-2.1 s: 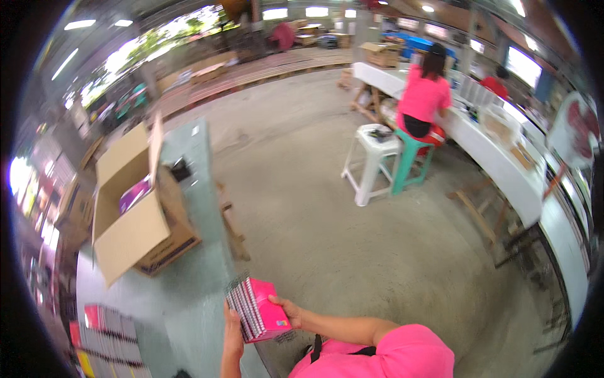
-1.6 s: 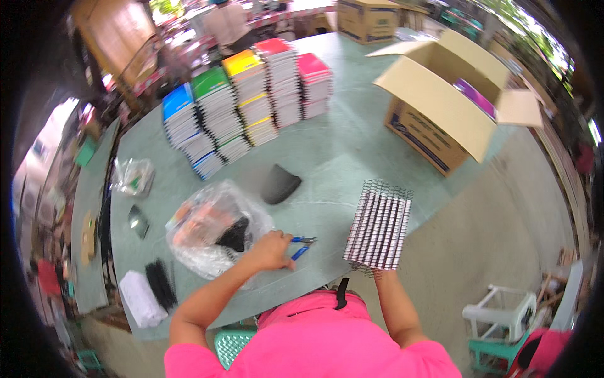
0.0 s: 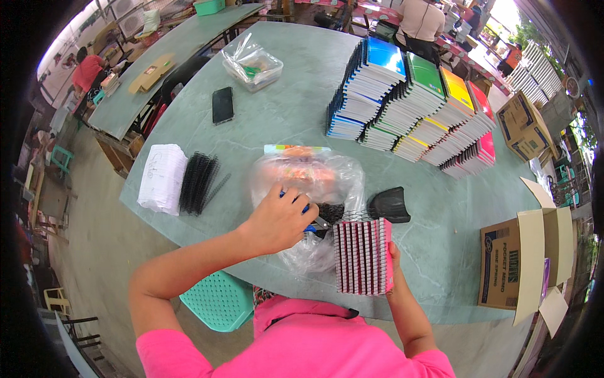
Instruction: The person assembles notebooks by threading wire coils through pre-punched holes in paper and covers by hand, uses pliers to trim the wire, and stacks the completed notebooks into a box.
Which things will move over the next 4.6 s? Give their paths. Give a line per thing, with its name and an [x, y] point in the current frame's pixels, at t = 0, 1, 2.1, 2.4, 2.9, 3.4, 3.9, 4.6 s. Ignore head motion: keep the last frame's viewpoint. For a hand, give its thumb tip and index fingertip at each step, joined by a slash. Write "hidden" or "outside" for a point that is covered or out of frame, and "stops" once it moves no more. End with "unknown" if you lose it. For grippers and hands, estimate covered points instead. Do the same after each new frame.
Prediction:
blue-handled pliers: [312, 221] [300, 219] [306, 219] [310, 219] [310, 214] [288, 231] [241, 231] [310, 222]
left hand: [296, 231]/[310, 211] [282, 225]/[291, 212] [288, 223]/[296, 209] [292, 219]/[299, 208] [292, 215]/[301, 199] [298, 233]/[299, 228] [246, 225]/[241, 220] [298, 236]/[311, 210]
right hand: [392, 244]/[365, 239] [385, 239]/[360, 236] [379, 239]/[354, 236] [379, 239]/[354, 235] [377, 237]/[354, 234] [378, 236]/[355, 233] [397, 237]/[372, 231] [380, 241]/[355, 239]

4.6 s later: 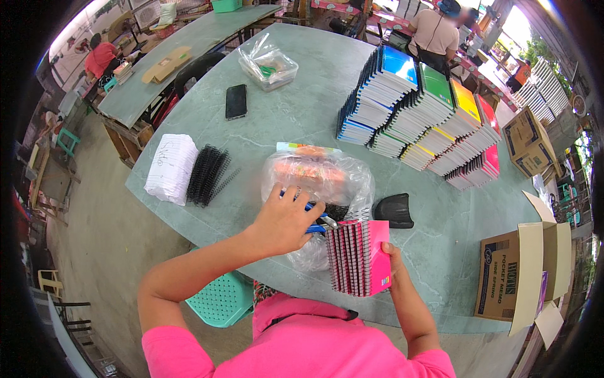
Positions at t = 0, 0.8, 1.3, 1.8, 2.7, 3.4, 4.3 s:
stack of pink spiral notebooks: [359, 258] [356, 254] [353, 254] [350, 253] [356, 258] [360, 255] [371, 253]
blue-handled pliers: [318, 220] [318, 219] [321, 217] [323, 213] [325, 208] [319, 203] [319, 231]
left hand: [304, 233]/[320, 208] [299, 226]/[308, 211] [302, 223]/[312, 207] [304, 217]/[318, 200] [329, 234]/[324, 223] [320, 214]/[313, 211] [320, 241]/[319, 234]
right hand: [384, 244]/[359, 241] [378, 241]/[356, 239] [375, 241]/[354, 239] [372, 241]/[352, 239] [379, 242]/[358, 240] [381, 242]/[361, 240] [401, 241]/[376, 234]

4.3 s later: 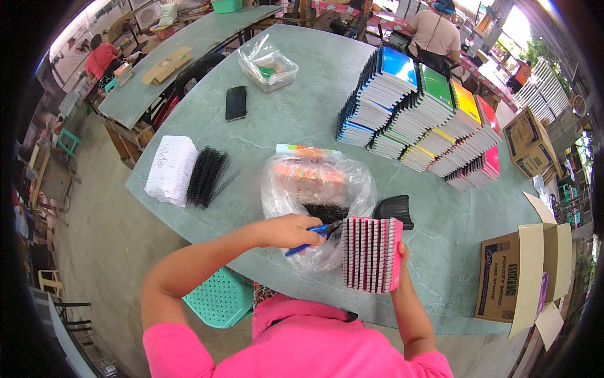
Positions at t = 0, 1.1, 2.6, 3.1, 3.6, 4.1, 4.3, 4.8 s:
blue-handled pliers: [318, 233] [316, 241] [321, 244] [326, 236] [330, 237] [336, 237] [328, 248] [328, 250]
left hand: [320, 243]/[319, 235] [328, 239]/[318, 240] [331, 237]/[325, 252] [331, 239]/[322, 244] [335, 245]/[324, 246] [339, 245]/[323, 240] [339, 244]/[326, 254] [343, 244]/[329, 258]
right hand: [400, 243]/[376, 236] [393, 247]/[367, 239] [391, 247]/[365, 239] [390, 249]/[364, 239] stops

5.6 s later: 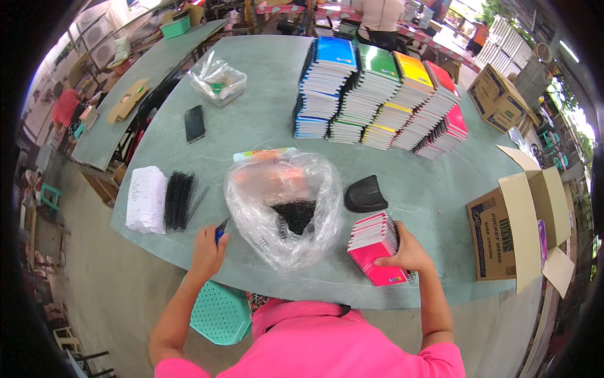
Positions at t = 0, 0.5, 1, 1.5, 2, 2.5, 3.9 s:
stack of pink spiral notebooks: [377, 249] [376, 253] [402, 255] [379, 262] [393, 255] [353, 246] [336, 249]
blue-handled pliers: [220, 232] [228, 241] [228, 241] [228, 241] [228, 241] [225, 244] [275, 220]
left hand: [228, 239]/[219, 230] [356, 272]/[383, 245] [385, 270]/[390, 224] [352, 283]/[379, 229] [383, 273]/[373, 239] [221, 260]/[219, 239] [266, 216]/[271, 201]
right hand: [375, 262]/[384, 227] [367, 278]/[391, 237] [393, 283]/[406, 252] [356, 286]/[408, 253] [401, 265]/[386, 246] [382, 237]/[346, 224] [360, 230]/[335, 230]

